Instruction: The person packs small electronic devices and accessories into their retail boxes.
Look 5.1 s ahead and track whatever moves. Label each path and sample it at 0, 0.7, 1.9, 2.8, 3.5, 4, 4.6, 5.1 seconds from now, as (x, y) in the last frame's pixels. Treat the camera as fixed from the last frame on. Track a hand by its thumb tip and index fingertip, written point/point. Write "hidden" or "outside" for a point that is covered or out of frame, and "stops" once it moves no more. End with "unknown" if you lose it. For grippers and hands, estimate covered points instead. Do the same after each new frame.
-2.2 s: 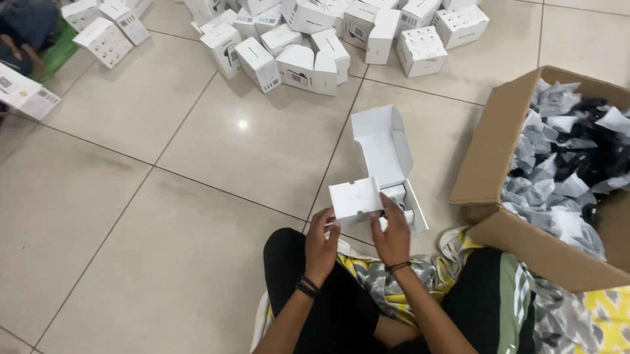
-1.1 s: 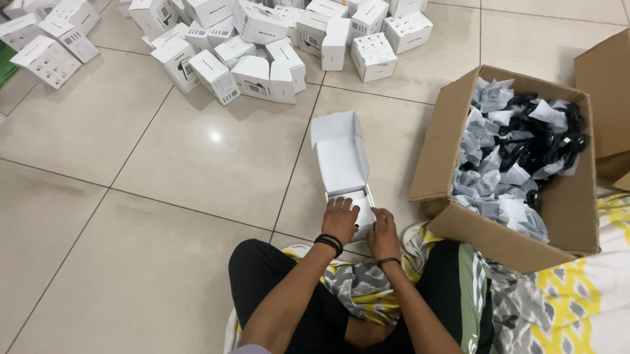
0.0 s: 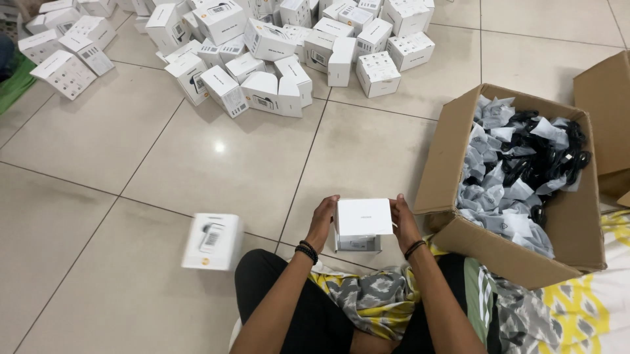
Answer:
white retail box with QR code picture: (361, 222) (360, 231) (561, 276) hidden hidden hidden hidden hidden
white retail box with QR code picture: (212, 242) (212, 242) (212, 242) (212, 242) (247, 207) (348, 229) (332, 227) (339, 229)
left hand: (333, 197)/(339, 198) (340, 231)/(332, 222) (541, 290)/(545, 278) (296, 230)/(290, 215) (229, 215)/(219, 218) (333, 253)/(318, 221) (321, 234)/(315, 229) (324, 240)/(318, 245)
right hand: (401, 195)/(383, 201) (390, 231)/(389, 223) (587, 311)/(596, 293) (335, 227)/(330, 222) (274, 218)/(280, 202) (369, 238)/(375, 239) (357, 240)/(363, 232) (358, 245)/(362, 249)

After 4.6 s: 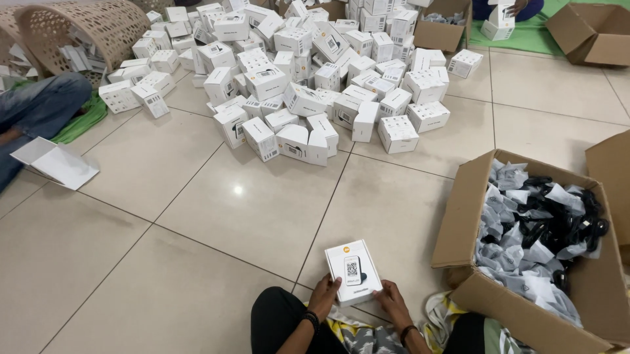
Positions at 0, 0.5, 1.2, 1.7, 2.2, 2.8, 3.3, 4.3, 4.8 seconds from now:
white retail box with QR code picture: (352, 272) (360, 275) (374, 270) (377, 278) (382, 277) (382, 277) (378, 282) (377, 275) (377, 275)
white cardboard insert: hidden hidden hidden hidden (377, 283) (383, 282) (380, 283) (317, 264) (317, 264)
left hand: (341, 278)/(334, 273) (344, 285)/(337, 291) (362, 295)/(355, 280) (367, 306)/(358, 293) (384, 229)/(368, 203) (371, 290)/(376, 268) (374, 287)/(377, 269) (376, 282)/(373, 256) (407, 303)/(405, 284)
right hand: (377, 289)/(382, 282) (378, 294)/(381, 298) (370, 316)/(372, 304) (372, 326)/(373, 305) (379, 325)/(377, 310) (377, 328)/(376, 316) (376, 328)/(376, 317) (520, 260)/(525, 254) (513, 238)/(519, 236)

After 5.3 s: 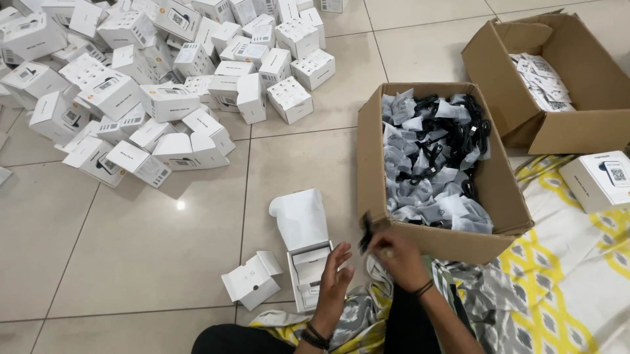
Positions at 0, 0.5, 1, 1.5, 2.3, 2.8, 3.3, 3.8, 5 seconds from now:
coiled black cable: (369, 232) (318, 277) (321, 258) (318, 266) (311, 281) (311, 281) hidden hidden hidden
adapter in translucent bag: hidden (404, 180) (402, 174) (340, 286) (309, 313) (319, 293) (315, 267) (317, 263) hidden
left hand: (351, 267)/(347, 247) (322, 267)/(329, 265) (313, 272)/(312, 246) (331, 292)/(327, 274) (293, 298)/(302, 302) (299, 292)/(299, 282) (304, 289)/(298, 260) (305, 291)/(298, 260) (278, 297)/(264, 278)
right hand: (374, 251)/(375, 246) (401, 179)/(402, 174) (399, 182)/(407, 170) (340, 295)/(343, 275) (316, 336)/(316, 298) (324, 294)/(328, 296) (316, 259)/(317, 267) (312, 258)/(315, 266) (286, 274)/(286, 260)

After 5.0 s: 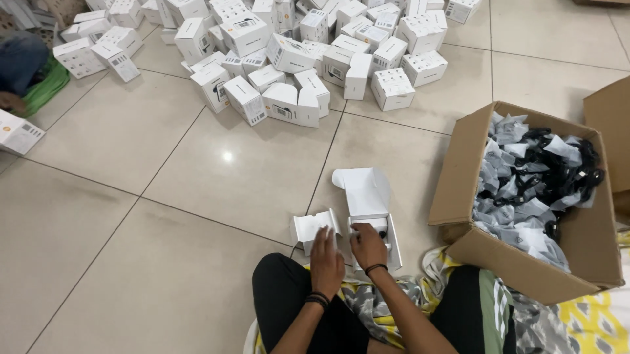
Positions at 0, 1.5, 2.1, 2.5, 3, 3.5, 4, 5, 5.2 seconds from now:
white retail box with QR code picture: (372, 234) (372, 234) (373, 231) (372, 228) (378, 236) (374, 248) (379, 236) stops
white cardboard insert: (315, 230) (377, 240) (376, 233) (371, 232) hidden hidden hidden hidden hidden
left hand: (341, 253)/(335, 231) (360, 246)/(358, 237) (369, 240)/(369, 224) (348, 193)/(349, 197) (331, 208)/(352, 210) (368, 248)/(349, 225) (348, 229)/(350, 217) (353, 238)/(356, 232) (365, 242)/(352, 225)
right hand: (353, 236)/(356, 225) (400, 242)/(401, 231) (392, 260)/(399, 231) (411, 188)/(393, 193) (424, 214)/(401, 214) (387, 244)/(394, 233) (413, 229)/(399, 220) (406, 238)/(404, 225) (400, 239)/(408, 224)

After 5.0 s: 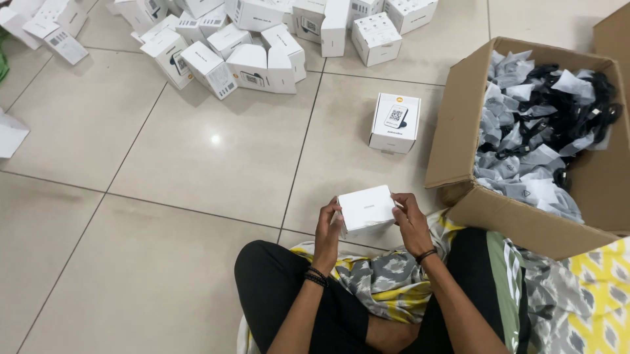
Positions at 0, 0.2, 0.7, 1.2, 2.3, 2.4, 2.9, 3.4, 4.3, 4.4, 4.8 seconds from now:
white retail box with QR code picture: (366, 210) (368, 211) (363, 215) (463, 213) outside outside hidden hidden hidden hidden hidden
white retail box with QR code picture: (395, 123) (395, 123) (395, 123) (395, 123) (395, 123) (395, 123) (405, 114) (409, 167) (385, 198) (385, 200) (386, 204)
left hand: (338, 213)/(341, 205) (350, 216)/(336, 199) (347, 218)/(337, 199) (441, 231)/(439, 217) (383, 205)/(379, 190) (381, 202)/(376, 186) (406, 142)/(395, 126) (385, 198)/(384, 181) (363, 209)/(341, 209) (359, 215)/(343, 213) (358, 221)/(349, 207)
right hand: (396, 206)/(393, 192) (389, 208)/(398, 191) (387, 207)/(389, 194) (480, 221)/(469, 208) (472, 183)/(466, 178) (466, 175)/(459, 170) (403, 184)/(405, 173) (405, 213)/(412, 197) (384, 236)/(397, 201) (383, 240)/(398, 202) (374, 249)/(386, 208)

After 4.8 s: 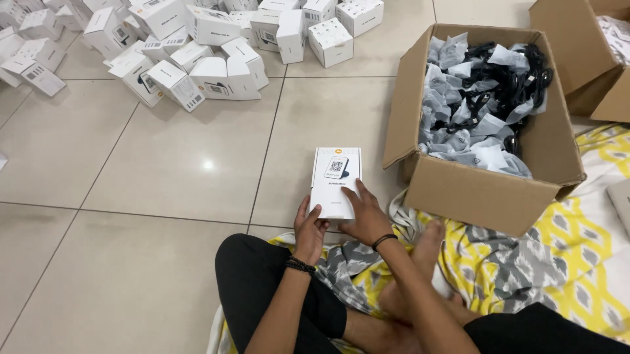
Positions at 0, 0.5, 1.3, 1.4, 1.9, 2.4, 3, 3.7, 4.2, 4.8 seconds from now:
white retail box with QR code picture: (336, 181) (343, 172) (352, 166) (356, 169) (352, 175) (352, 179) stops
white cardboard insert: hidden hidden hidden (357, 163) (351, 179) (348, 172) (421, 215) (419, 216) (431, 215) (431, 215)
left hand: (318, 206)/(311, 195) (327, 208)/(305, 187) (364, 214)/(357, 197) (363, 216)/(360, 198) (368, 224)/(364, 210) (370, 228)/(366, 210) (357, 191)/(355, 175) (356, 198)/(352, 187) (458, 137)/(460, 132) (458, 175)/(458, 159)
right hand: (335, 230)/(344, 190) (361, 195)/(354, 186) (374, 170)/(372, 167) (382, 136)/(385, 130) (356, 192)/(350, 169) (361, 193)/(353, 159) (423, 224)/(419, 194) (407, 221)/(403, 199) (506, 152)/(507, 149) (496, 157)/(497, 156)

